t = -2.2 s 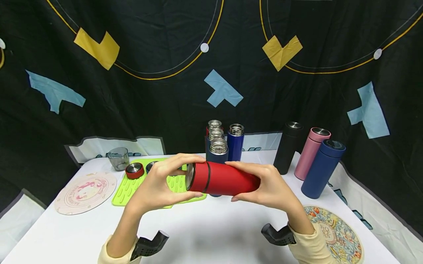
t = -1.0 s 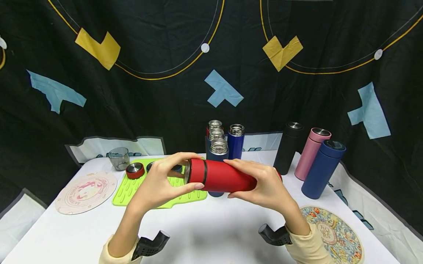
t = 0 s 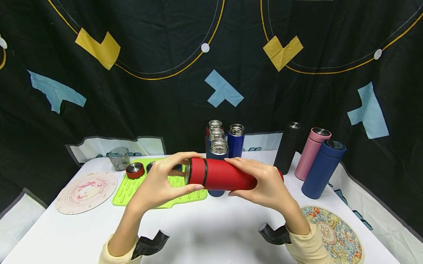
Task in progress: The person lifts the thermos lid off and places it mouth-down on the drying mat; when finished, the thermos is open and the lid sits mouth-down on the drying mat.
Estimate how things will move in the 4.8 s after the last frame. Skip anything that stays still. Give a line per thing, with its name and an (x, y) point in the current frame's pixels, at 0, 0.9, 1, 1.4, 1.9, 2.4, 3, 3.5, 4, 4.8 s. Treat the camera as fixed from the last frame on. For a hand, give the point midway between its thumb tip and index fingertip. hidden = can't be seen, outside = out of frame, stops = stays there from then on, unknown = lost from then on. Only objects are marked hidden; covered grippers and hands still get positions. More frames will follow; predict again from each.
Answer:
red thermos body: (238, 176) (238, 175) (239, 176) (236, 177) (240, 172) (240, 173) (240, 166) (237, 159) (248, 156) (246, 159)
red thermos lid: (196, 172) (196, 172) (197, 173) (198, 175) (196, 169) (196, 170) (190, 162) (181, 159) (165, 161) (134, 177)
left hand: (196, 171) (196, 170) (196, 172) (196, 175) (194, 168) (194, 171) (188, 161) (180, 158) (163, 160) (132, 176)
right hand: (223, 177) (224, 177) (224, 178) (225, 178) (225, 174) (225, 174) (228, 168) (233, 163) (241, 152) (242, 153)

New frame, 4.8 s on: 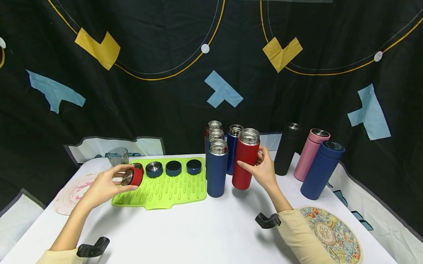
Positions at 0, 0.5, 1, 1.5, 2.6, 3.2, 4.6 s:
red thermos body: (245, 159) (240, 161) (236, 162) (235, 162) (237, 148) stops
red thermos lid: (133, 177) (127, 186) (127, 187) stops
left hand: (132, 176) (128, 184) (129, 186) (129, 187) (153, 198) stops
right hand: (241, 154) (237, 155) (234, 156) (232, 156) (244, 158) (281, 145) (279, 145)

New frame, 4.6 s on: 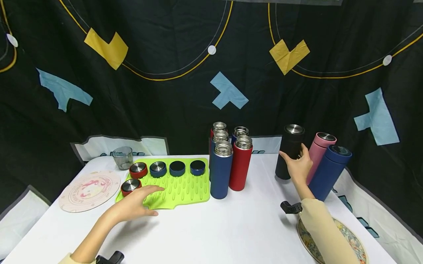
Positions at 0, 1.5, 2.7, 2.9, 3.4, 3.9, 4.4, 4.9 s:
black thermos body: (288, 155) (242, 177) (234, 182) (235, 182) (238, 181) (239, 178) stops
black thermos lid: (294, 133) (228, 146) (204, 178) (201, 178) (204, 177) (201, 171) (203, 172) (204, 174)
left hand: (157, 201) (199, 163) (203, 180) (201, 179) (203, 179) (201, 172) stops
right hand: (284, 147) (232, 168) (217, 182) (216, 181) (219, 180) stops

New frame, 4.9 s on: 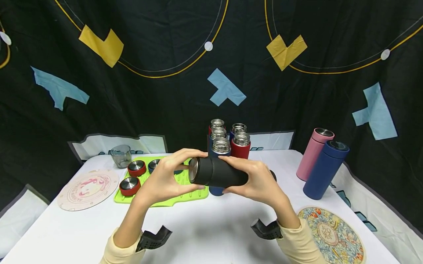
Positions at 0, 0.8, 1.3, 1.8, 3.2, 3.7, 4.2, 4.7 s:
left hand: (199, 172) (195, 162) (200, 174) (198, 165) (202, 174) (202, 168) (203, 173) (203, 173)

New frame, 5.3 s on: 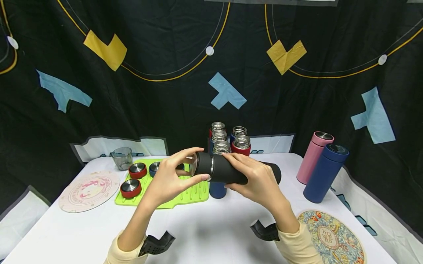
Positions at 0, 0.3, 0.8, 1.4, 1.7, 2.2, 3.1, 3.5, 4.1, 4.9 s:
black thermos body: (243, 171) (243, 171) (239, 173) (241, 166) (236, 161) (247, 163) (245, 174) (243, 176) stops
black thermos lid: (202, 166) (202, 166) (202, 171) (192, 162) (186, 160) (175, 169) (157, 182) (156, 184) (156, 185) (155, 187)
left hand: (201, 164) (201, 163) (200, 172) (190, 160) (185, 160) (173, 169) (157, 181) (156, 183) (156, 183) (153, 189)
right hand: (219, 171) (219, 171) (220, 174) (225, 166) (228, 163) (237, 159) (241, 165) (239, 167) (238, 167) (245, 171)

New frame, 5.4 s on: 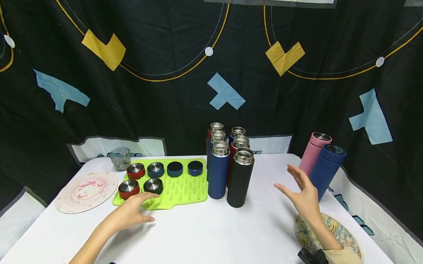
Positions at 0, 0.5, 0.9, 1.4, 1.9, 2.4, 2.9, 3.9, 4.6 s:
navy blue thermos with lid: (325, 172) (325, 172) (325, 172) (323, 173) (323, 174) (311, 177) (285, 190) (227, 194) (223, 192)
right hand: (277, 174) (323, 168) (332, 168) (322, 170) (319, 170) (308, 174) (280, 188) (223, 194) (219, 193)

